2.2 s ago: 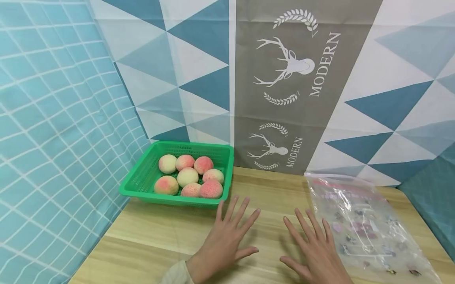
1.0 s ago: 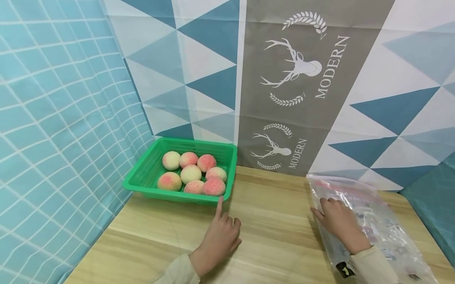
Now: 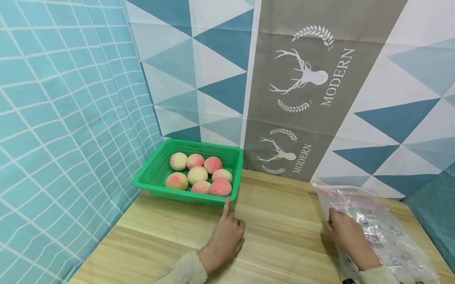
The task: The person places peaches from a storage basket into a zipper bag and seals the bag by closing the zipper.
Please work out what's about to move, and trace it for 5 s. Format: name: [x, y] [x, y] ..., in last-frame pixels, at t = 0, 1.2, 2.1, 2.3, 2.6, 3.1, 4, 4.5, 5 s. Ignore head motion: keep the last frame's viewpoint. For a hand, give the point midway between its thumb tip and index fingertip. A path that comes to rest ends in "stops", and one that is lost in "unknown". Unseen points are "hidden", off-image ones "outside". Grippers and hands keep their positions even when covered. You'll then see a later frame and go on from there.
frosted clear zipper bag: [370, 230] [355, 224] [349, 226] [342, 224] [325, 221] [304, 221] [290, 229] [283, 230] [275, 231]
left hand: [237, 236] [241, 237] [253, 196] [246, 192] [245, 187] [247, 194] [245, 195] stops
right hand: [329, 224] [324, 230] [318, 236] [314, 237] [305, 239] [287, 247] [279, 195] [252, 190] [252, 194]

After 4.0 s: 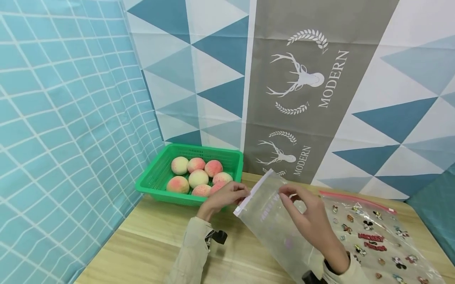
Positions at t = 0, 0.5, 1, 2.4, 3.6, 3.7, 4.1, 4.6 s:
frosted clear zipper bag: [288, 230] [281, 231] [275, 232] [284, 213] [286, 215] [287, 215] [288, 215] [284, 212]
left hand: [244, 197] [244, 197] [244, 200] [244, 200] [243, 195] [240, 189] [231, 182] [221, 185]
right hand: [277, 196] [251, 192] [251, 196] [277, 193] [273, 190] stops

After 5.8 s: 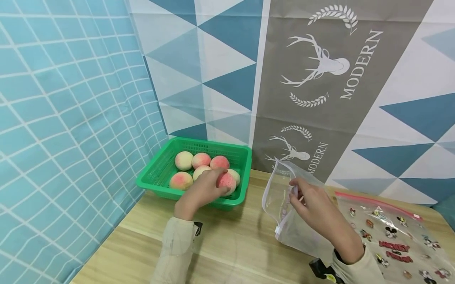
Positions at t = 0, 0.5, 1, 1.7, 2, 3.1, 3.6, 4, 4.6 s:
frosted clear zipper bag: [300, 218] [300, 217] [302, 217] [301, 218] [303, 219] [303, 223] [310, 213] [313, 211] [314, 210]
pink peach: [226, 184] [228, 172] [229, 169] [235, 165] [243, 168] [271, 189] [271, 202] [272, 205] [276, 206]
left hand: [224, 180] [226, 171] [227, 167] [234, 162] [242, 165] [271, 190] [272, 203] [275, 206] [276, 207]
right hand: [287, 191] [288, 190] [288, 190] [287, 190] [287, 190] [285, 189] [291, 184] [292, 183] [295, 181]

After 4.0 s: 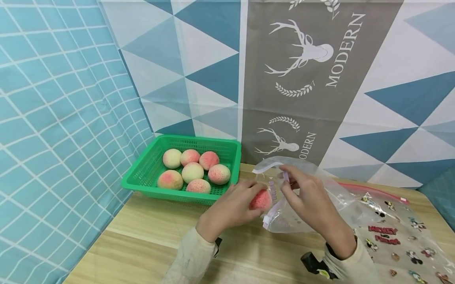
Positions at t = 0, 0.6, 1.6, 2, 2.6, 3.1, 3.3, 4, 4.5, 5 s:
pink peach: [260, 200] [263, 201] [270, 200] [298, 208] hidden hidden hidden hidden hidden hidden
left hand: [264, 200] [264, 201] [263, 202] [262, 199] [264, 193] [254, 187] [249, 184] [221, 172] [208, 171] [203, 174]
right hand: [279, 176] [282, 174] [284, 173] [285, 172] stops

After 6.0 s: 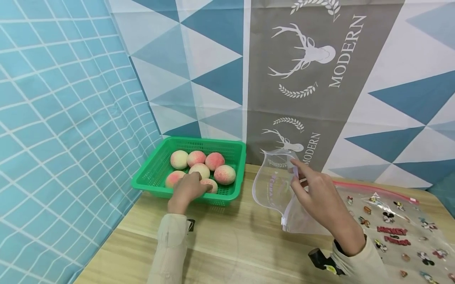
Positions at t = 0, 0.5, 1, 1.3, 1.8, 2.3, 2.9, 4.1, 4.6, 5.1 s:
cream and pink speckled peach: [209, 187] [208, 187] [208, 187] [211, 185] [210, 179] [209, 176] [213, 166] [219, 160] [226, 160] [237, 161]
left hand: [201, 186] [203, 186] [203, 185] [206, 184] [207, 176] [206, 172] [211, 164] [218, 158] [224, 159] [234, 163]

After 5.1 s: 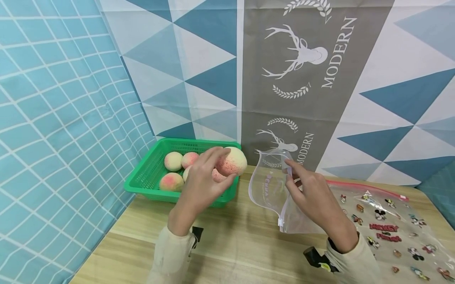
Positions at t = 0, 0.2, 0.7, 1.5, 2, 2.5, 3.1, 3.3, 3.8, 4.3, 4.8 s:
cream and pink speckled peach: [232, 162] [236, 164] [249, 171] [257, 182] [258, 186] [260, 195] [289, 210] stops
left hand: [229, 164] [232, 167] [245, 175] [255, 185] [257, 189] [260, 196] [257, 197] [258, 199] [260, 199] [254, 186] [248, 179]

